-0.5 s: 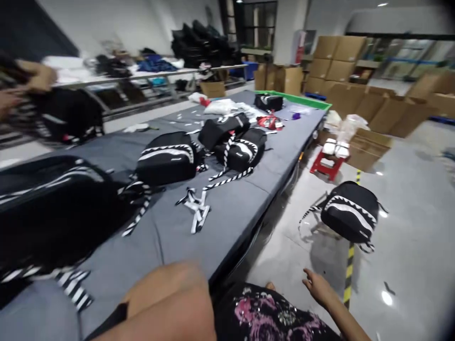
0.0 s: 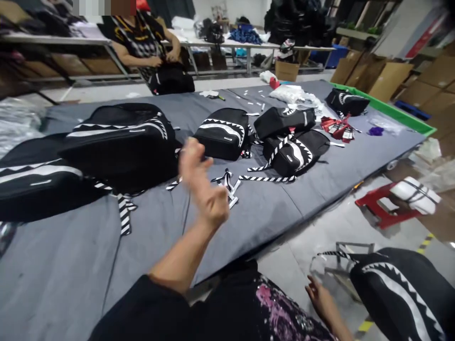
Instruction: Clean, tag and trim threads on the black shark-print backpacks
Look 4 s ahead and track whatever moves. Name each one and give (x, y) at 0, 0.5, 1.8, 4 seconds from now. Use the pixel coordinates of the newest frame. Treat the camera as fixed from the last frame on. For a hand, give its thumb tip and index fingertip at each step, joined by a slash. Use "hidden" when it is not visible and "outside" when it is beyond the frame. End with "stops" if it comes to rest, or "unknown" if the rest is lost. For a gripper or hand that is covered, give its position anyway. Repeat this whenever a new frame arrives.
black shark-print backpack: (223, 134) (223, 134) (229, 127) (255, 118)
bunch of black-and-white straps: (229, 188) (229, 188) (229, 188) (208, 202)

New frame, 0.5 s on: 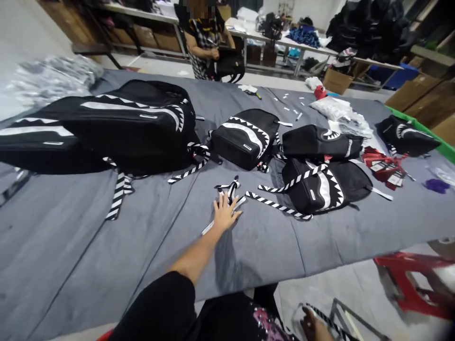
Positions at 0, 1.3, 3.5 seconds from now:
black shark-print backpack: (245, 138) (254, 135) (287, 133)
bunch of black-and-white straps: (230, 193) (230, 193) (207, 204)
left hand: (239, 212)/(237, 198) (234, 133)/(212, 130) (221, 222)/(201, 209)

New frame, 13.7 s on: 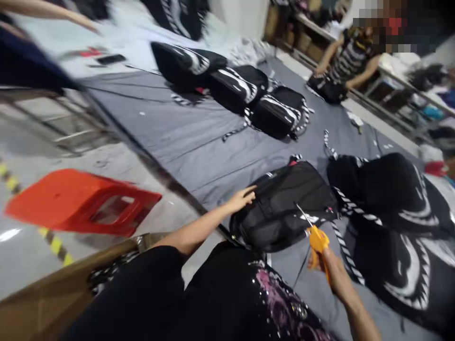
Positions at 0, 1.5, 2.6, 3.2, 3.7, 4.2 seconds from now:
black shark-print backpack: (283, 207) (288, 205) (296, 211) (298, 209) (302, 207) (305, 208)
yellow long-needle tagging gun: (318, 246) (314, 224) (314, 290) (289, 271) (290, 278) (265, 305)
left hand: (258, 196)/(259, 195) (285, 248)/(284, 222) (257, 202)/(259, 203) (268, 196)/(274, 209) (269, 194)/(280, 213) (277, 219)/(277, 209)
right hand: (319, 250)/(310, 258) (315, 231)/(315, 233) (314, 298)/(316, 294) (284, 281)/(287, 286) (283, 288)/(286, 293) (259, 316)/(258, 318)

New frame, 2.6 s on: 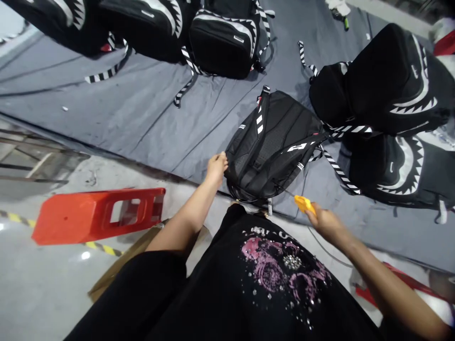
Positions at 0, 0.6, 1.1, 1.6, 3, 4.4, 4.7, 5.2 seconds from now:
black shark-print backpack: (274, 147) (276, 143) (277, 140) (279, 139) (273, 154) (269, 157) (267, 157) (270, 164)
yellow long-needle tagging gun: (305, 205) (283, 200) (284, 204) (268, 229) (279, 221) (304, 207) (314, 197) (300, 242)
left hand: (230, 153)/(234, 153) (240, 143)/(253, 154) (239, 139)/(260, 155) (253, 161)/(254, 152) (251, 206)/(255, 193) (286, 160)/(277, 163) (276, 148)/(267, 156) (285, 165)/(270, 169)
right hand: (305, 210)/(308, 207) (280, 209)/(284, 211) (279, 213)/(284, 215) (264, 237)/(265, 238) (276, 228)/(276, 221) (301, 209)/(306, 208) (309, 200)/(313, 203) (295, 244)/(299, 253)

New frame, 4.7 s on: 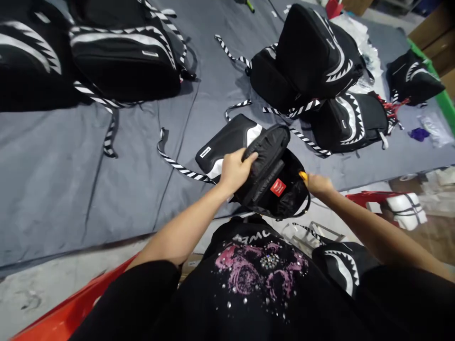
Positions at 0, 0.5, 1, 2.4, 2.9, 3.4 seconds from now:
black shark-print backpack: (252, 166) (259, 170) (272, 169) (278, 171) (258, 162) (256, 166)
yellow long-needle tagging gun: (304, 176) (311, 219) (284, 201) hidden hidden (302, 214)
left hand: (259, 154)/(254, 165) (275, 167)/(264, 176) (295, 183)/(281, 189) (293, 191)/(286, 189) (272, 163)/(264, 165) (267, 157)/(261, 158)
right hand: (301, 181)/(305, 181) (309, 223)/(315, 228) (280, 206)/(282, 204) unknown

